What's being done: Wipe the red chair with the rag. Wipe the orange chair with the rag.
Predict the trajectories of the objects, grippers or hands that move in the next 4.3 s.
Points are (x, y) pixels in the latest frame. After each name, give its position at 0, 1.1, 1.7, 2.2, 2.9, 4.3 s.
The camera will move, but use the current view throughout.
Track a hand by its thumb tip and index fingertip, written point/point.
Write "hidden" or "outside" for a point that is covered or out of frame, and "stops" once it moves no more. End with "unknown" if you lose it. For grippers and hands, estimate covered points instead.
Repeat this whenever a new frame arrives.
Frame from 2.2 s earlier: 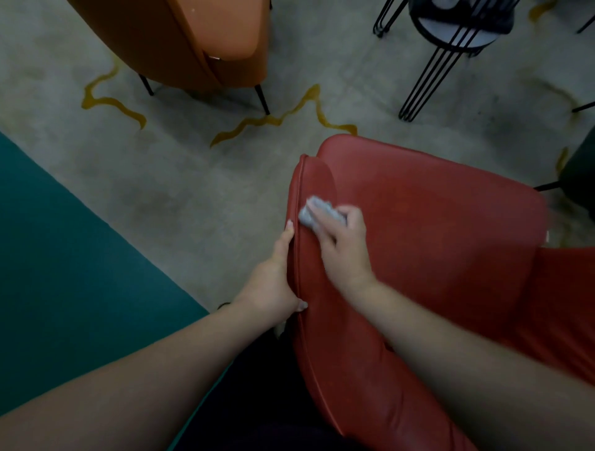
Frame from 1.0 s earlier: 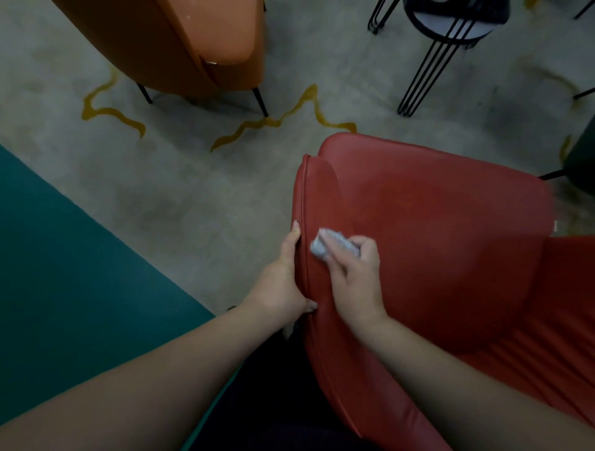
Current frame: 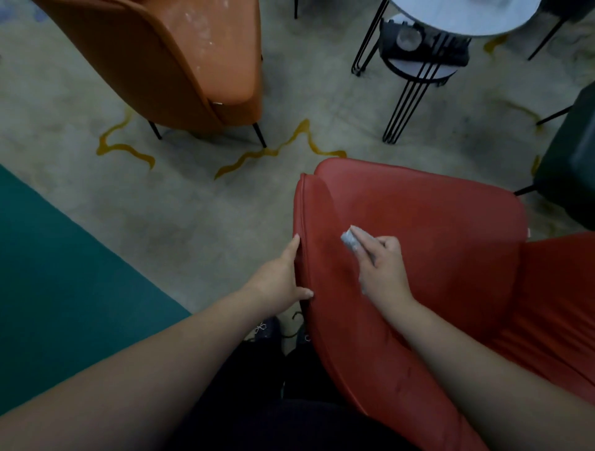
light gray rag: (351, 240) (202, 139) (219, 58) (241, 3) outside outside
left hand: (313, 294)/(294, 230) (117, 174)/(122, 147) (146, 96)/(149, 73) (168, 33)/(171, 15) outside outside
right hand: (354, 244)/(349, 226) (202, 136)/(205, 123) (221, 53)/(222, 44) outside outside outside

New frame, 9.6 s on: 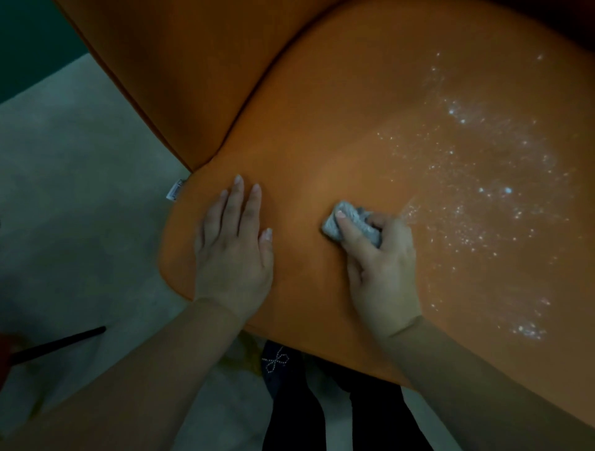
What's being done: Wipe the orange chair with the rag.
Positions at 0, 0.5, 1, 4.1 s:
light gray rag: hidden hidden (453, 272) (487, 271)

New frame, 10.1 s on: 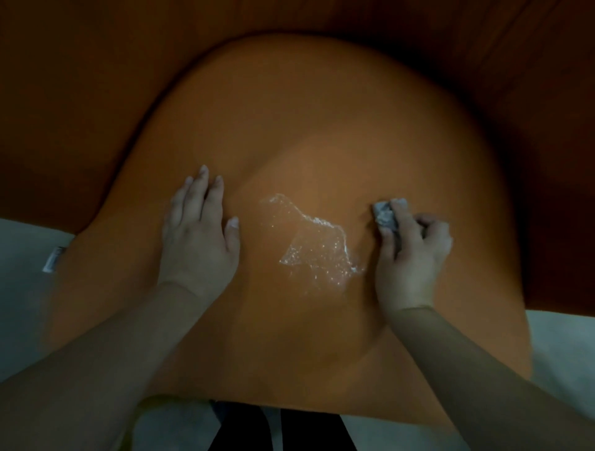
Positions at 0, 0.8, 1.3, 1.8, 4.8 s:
light gray rag: (387, 217) (320, 226) (348, 226) (339, 236) (356, 204)
left hand: (231, 217)/(215, 176) (233, 221)/(217, 180) (235, 222)/(217, 179) (336, 223)/(322, 217) unknown
right hand: (388, 228)/(395, 203) (314, 239)/(343, 189) (343, 231)/(359, 203) (348, 221)/(352, 222) (344, 242)/(346, 189)

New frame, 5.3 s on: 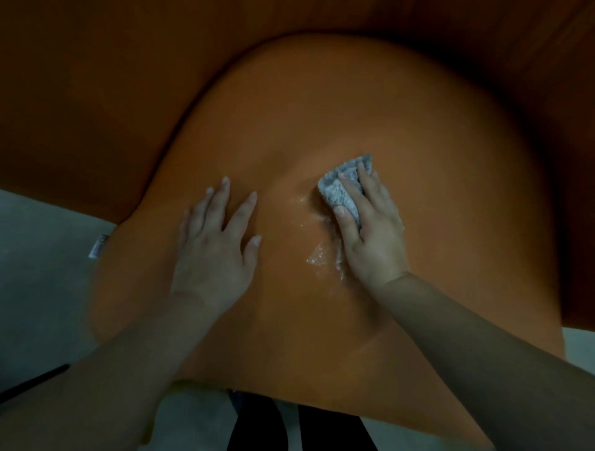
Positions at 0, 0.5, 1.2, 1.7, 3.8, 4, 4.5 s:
light gray rag: (360, 198) (335, 188) (308, 240) (312, 251) hidden hidden hidden

